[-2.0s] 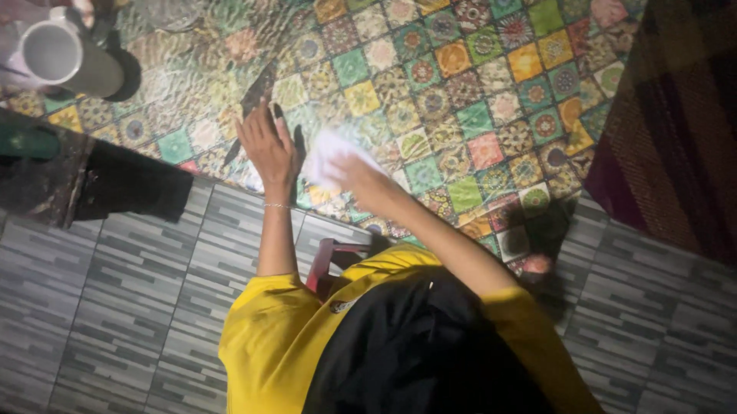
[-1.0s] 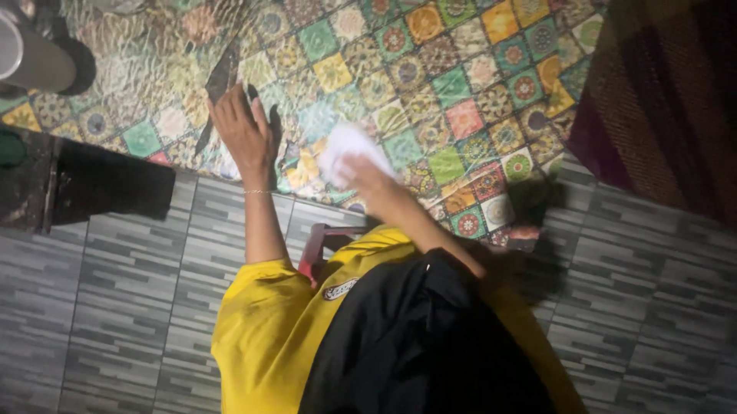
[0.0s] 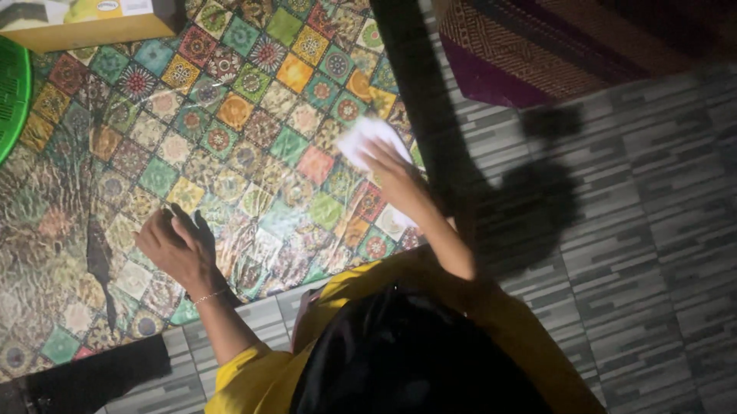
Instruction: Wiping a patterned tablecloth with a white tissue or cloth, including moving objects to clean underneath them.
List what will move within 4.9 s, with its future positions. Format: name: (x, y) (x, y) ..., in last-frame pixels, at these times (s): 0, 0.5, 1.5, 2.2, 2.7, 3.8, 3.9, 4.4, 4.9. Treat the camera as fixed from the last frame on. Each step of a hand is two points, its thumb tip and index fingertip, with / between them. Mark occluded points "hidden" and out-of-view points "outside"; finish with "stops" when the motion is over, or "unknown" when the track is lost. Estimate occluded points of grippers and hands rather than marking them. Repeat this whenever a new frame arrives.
white tissue: (375, 147) (381, 124) (355, 103) (364, 19) (300, 65) (264, 181) (281, 159) (276, 227) (275, 228)
left hand: (176, 216)/(165, 211) (202, 206)/(191, 197) (205, 202)/(187, 192) (211, 203)/(186, 192) (208, 205)/(185, 193) (202, 207)/(179, 195) (205, 208)/(181, 195) (195, 212)/(178, 199) (194, 211)/(175, 199)
right hand: (386, 169)/(353, 158) (387, 149)/(366, 133) (372, 115)/(351, 99) (363, 47)/(343, 20) (317, 76)/(288, 72) (298, 185)/(255, 195) (312, 175)/(273, 181) (310, 229)/(263, 242) (304, 234)/(266, 239)

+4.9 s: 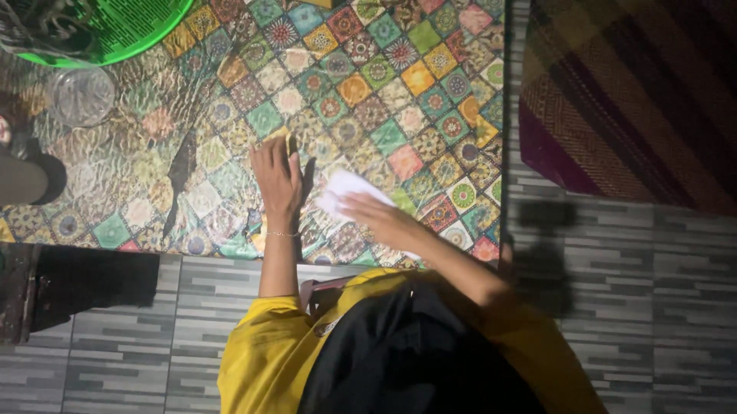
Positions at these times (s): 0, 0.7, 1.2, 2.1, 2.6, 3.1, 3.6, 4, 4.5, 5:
white tissue: (352, 198) (438, 123) (367, 83) (292, 109) (279, 116) (281, 119) (280, 120) (286, 109) (299, 114) (297, 113)
left hand: (295, 153)/(282, 137) (297, 151)/(281, 137) (292, 155)/(277, 140) (314, 106)/(289, 104) (315, 110)/(282, 114) (311, 110)/(280, 115) (310, 113)/(279, 118) (305, 110)/(284, 110) (318, 112)/(295, 114) (317, 112)/(295, 114)
right hand: (374, 214)/(341, 204) (452, 140)/(426, 121) (369, 93)/(349, 85) (310, 139)/(285, 114) (302, 135)/(278, 118) (304, 136)/(278, 119) (304, 137)/(280, 125) (304, 124)/(282, 113) (314, 127)/(294, 116) (316, 129)/(294, 116)

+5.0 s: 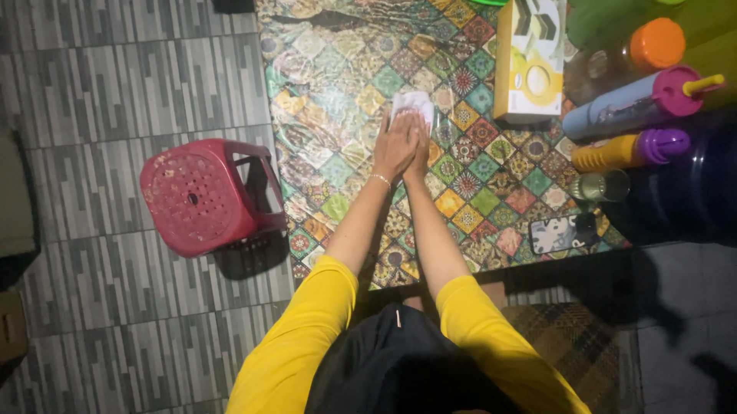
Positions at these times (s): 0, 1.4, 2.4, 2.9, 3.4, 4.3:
white tissue: (412, 113) (405, 98) (401, 127) (406, 138) (436, 95) (413, 95)
left hand: (416, 130)/(411, 111) (409, 120)/(403, 102) (382, 134)/(380, 121) (299, 177)/(286, 171) (307, 178)/(290, 169) (307, 176)/(289, 168)
right hand: (403, 132)/(410, 110) (398, 121)/(401, 102) (399, 144)/(395, 127) (416, 149)/(407, 134) (434, 110)/(433, 88) (422, 103)/(414, 88)

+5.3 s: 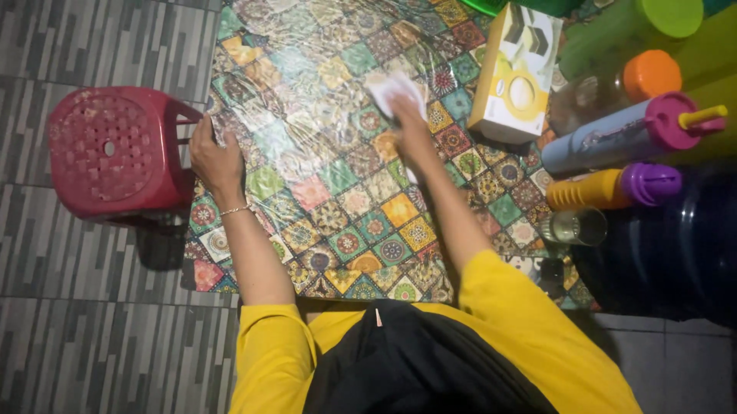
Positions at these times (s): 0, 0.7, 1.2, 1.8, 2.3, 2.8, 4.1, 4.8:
white tissue: (397, 97) (465, 93) (476, 131) (513, 160) (516, 157) (512, 140) (516, 121) (462, 135)
yellow and white cardboard box: (517, 74) (517, 74) (517, 74) (521, 76) (512, 75) (477, 67) (338, 86) (365, 86)
left hand: (227, 129)/(204, 112) (225, 128)/(201, 111) (241, 124)/(218, 103) (512, 140)/(518, 106) (503, 120)/(496, 89) (482, 131)/(454, 79) (360, 167)/(305, 136) (383, 170)/(328, 133)
right hand: (410, 123)/(395, 93) (448, 117)/(454, 83) (463, 149)/(468, 121) (499, 163)/(502, 149) (498, 156)/(504, 144) (493, 152)/(511, 124) (500, 132)/(512, 105) (463, 147)/(456, 135)

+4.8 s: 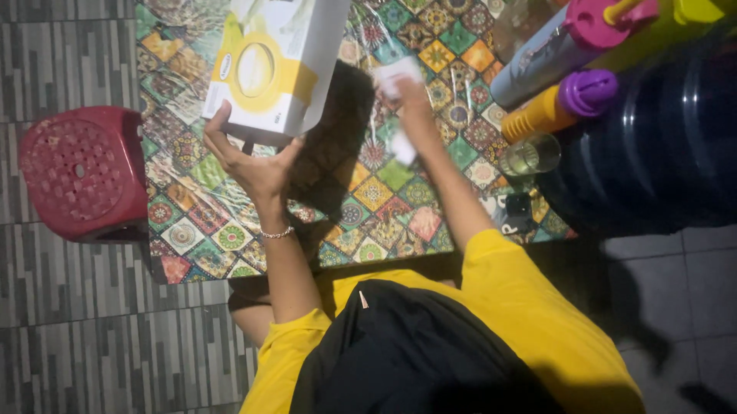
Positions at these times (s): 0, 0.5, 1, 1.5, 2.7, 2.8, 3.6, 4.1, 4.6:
white tissue: (401, 86) (387, 132) (471, 132) (480, 155) (470, 121) (433, 109) (416, 159) (388, 146) (402, 99)
yellow and white cardboard box: (276, 53) (303, 65) (291, 72) (301, 68) (316, 81) (314, 79) (308, 82) (305, 71) (256, 76)
left hand: (299, 132)/(228, 104) (316, 144)/(250, 115) (310, 147)/(243, 119) (319, 146)/(255, 115) (330, 154)/(270, 121) (327, 153)/(266, 122) (320, 155)/(259, 127) (317, 144)/(255, 116) (284, 150)/(212, 130)
right hand: (403, 98)/(396, 87) (387, 156)/(379, 124) (461, 147)/(474, 118) (449, 167)/(478, 151) (450, 124)/(463, 110) (434, 117)/(430, 112) (416, 181)/(412, 148) (380, 150)/(373, 134) (407, 86)/(396, 68)

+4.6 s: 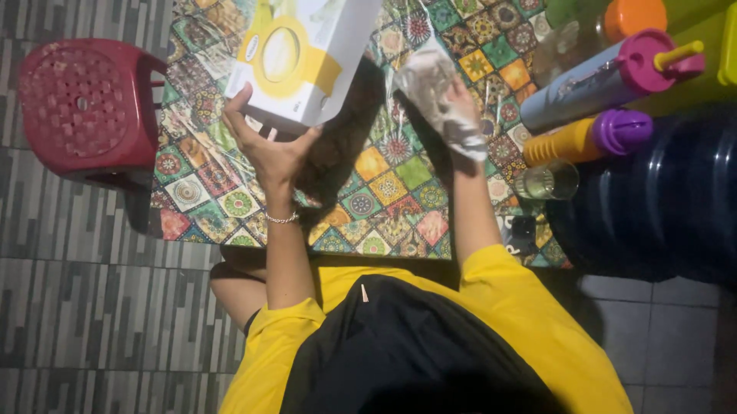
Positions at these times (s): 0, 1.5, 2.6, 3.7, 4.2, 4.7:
white tissue: (438, 98) (419, 121) (404, 86) (396, 148) (410, 82) (454, 19)
yellow and white cardboard box: (303, 41) (302, 49) (306, 46) (276, 46) (294, 32) (345, 12)
left hand: (318, 123)/(251, 87) (316, 124)/(249, 89) (317, 127)/(251, 90) (301, 126)/(229, 96) (313, 111)/(244, 82) (356, 94)/(294, 63)
right hand: (446, 86)/(438, 65) (431, 130)/(423, 114) (391, 96)/(394, 76) (402, 157)/(396, 134) (416, 94)/(412, 67) (445, 39)/(454, 7)

